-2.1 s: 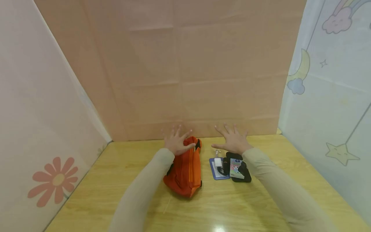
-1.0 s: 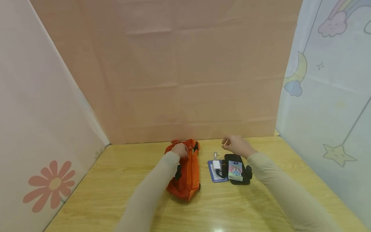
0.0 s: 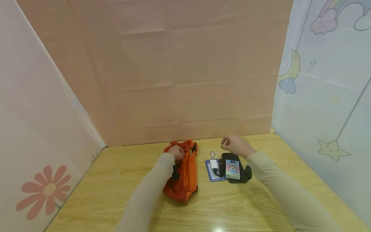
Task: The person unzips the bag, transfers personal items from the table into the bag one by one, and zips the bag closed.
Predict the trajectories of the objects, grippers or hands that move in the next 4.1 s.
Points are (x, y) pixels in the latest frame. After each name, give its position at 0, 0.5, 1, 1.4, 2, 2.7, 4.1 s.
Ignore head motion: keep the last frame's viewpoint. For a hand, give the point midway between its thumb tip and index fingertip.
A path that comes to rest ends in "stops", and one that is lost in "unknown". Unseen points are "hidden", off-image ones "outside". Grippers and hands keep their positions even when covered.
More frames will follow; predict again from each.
left hand: (185, 161) (186, 154) (189, 151) (192, 153) (189, 143) (194, 144) (193, 144)
right hand: (225, 147) (212, 146) (197, 146) (197, 149) (198, 149) (199, 149) (201, 143)

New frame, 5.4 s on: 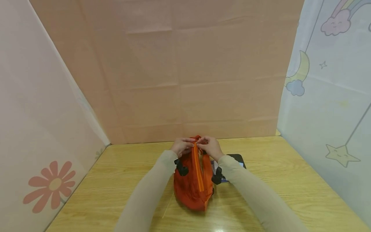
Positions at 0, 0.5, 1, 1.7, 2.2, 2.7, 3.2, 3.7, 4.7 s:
orange waist bag: (194, 175) (194, 175) (195, 175) (195, 175) (192, 175) (186, 173) (186, 174) stops
left hand: (198, 143) (199, 144) (198, 144) (199, 144) (196, 143) (189, 141) (192, 142) stops
right hand: (200, 145) (200, 146) (200, 147) (200, 153) (198, 162) (195, 188) (198, 192) (201, 167) (199, 157)

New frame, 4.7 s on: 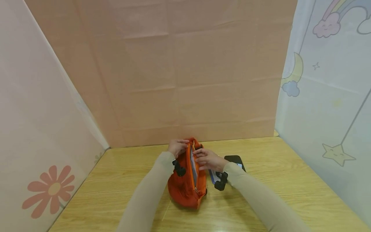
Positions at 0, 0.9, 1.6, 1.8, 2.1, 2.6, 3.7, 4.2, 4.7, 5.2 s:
left hand: (191, 145) (196, 161) (195, 163) (196, 164) (194, 162) (190, 160) (183, 162) (183, 163) (186, 164) (186, 162)
right hand: (197, 158) (197, 158) (198, 158) (198, 158) (198, 158) (201, 160) (204, 158) stops

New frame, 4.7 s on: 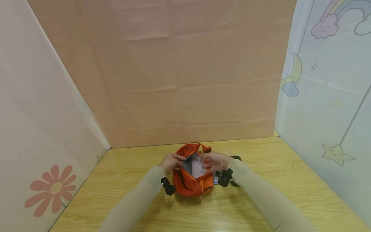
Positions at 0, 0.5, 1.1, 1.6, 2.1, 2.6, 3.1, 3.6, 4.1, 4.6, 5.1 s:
left hand: (187, 164) (187, 162) (192, 164) (192, 162) (194, 162) stops
right hand: (204, 159) (204, 160) (205, 158) (205, 158) (205, 158) (205, 159) (205, 159) (205, 159) (216, 143) (241, 142) (245, 157)

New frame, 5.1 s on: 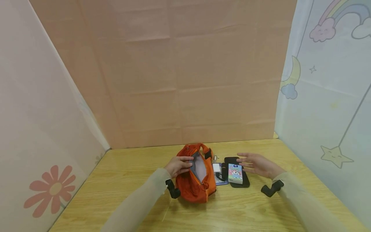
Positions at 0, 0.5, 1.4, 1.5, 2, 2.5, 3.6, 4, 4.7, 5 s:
colorful cartoon tissue pack: (235, 173) (235, 173) (235, 174) (235, 174) (234, 173) (234, 171) (228, 159) (221, 158) (208, 160) (206, 161)
right hand: (244, 158) (241, 167) (238, 175) (239, 175) (237, 173) (240, 168) (236, 159) (230, 157) (216, 158) (214, 158)

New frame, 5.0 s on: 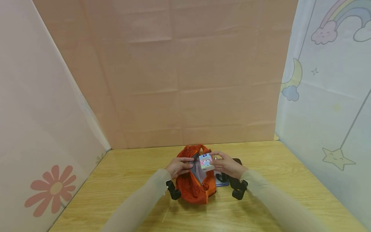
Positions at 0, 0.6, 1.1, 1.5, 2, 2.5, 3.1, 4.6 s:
colorful cartoon tissue pack: (206, 162) (202, 165) (201, 166) (201, 167) (200, 168) stops
right hand: (214, 159) (208, 163) (206, 164) (205, 165) (204, 167) (205, 170) (204, 171) (211, 164)

